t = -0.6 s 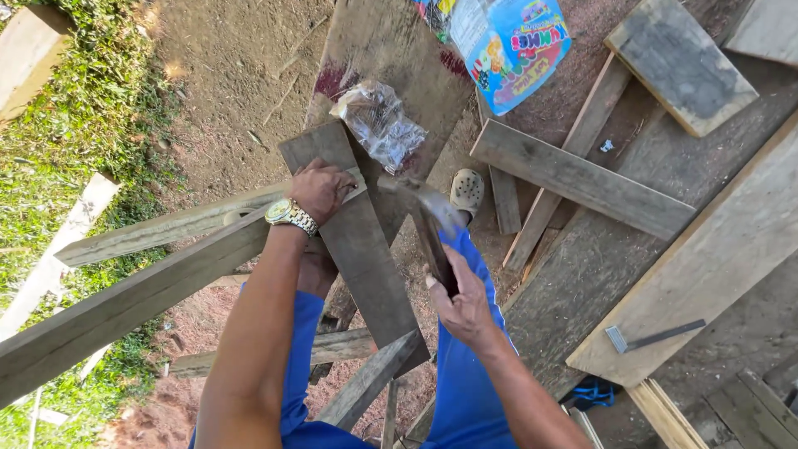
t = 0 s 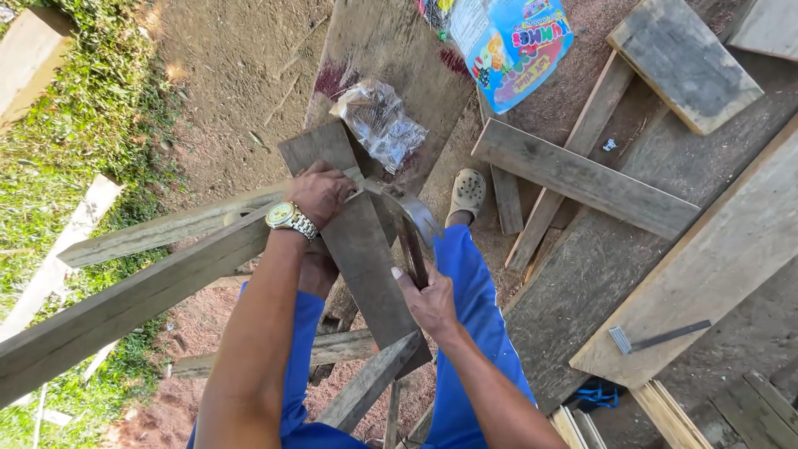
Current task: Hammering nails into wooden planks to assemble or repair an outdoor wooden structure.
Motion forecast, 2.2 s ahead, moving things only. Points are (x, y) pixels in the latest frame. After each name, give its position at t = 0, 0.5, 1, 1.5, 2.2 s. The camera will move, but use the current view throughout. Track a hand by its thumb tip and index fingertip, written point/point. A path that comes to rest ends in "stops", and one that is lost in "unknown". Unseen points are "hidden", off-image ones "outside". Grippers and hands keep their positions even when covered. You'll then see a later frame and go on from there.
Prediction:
claw hammer with wooden handle: (409, 229) (408, 227) (410, 230) (422, 230) (461, 247)
left hand: (346, 190)/(352, 189) (345, 191)/(352, 190) (298, 230)/(275, 184) (230, 292)/(198, 262) (222, 295)/(192, 268)
right hand: (396, 271)/(409, 278) (395, 269)/(405, 277) (405, 273)/(414, 281) (406, 281)/(415, 287) (406, 275)/(415, 293)

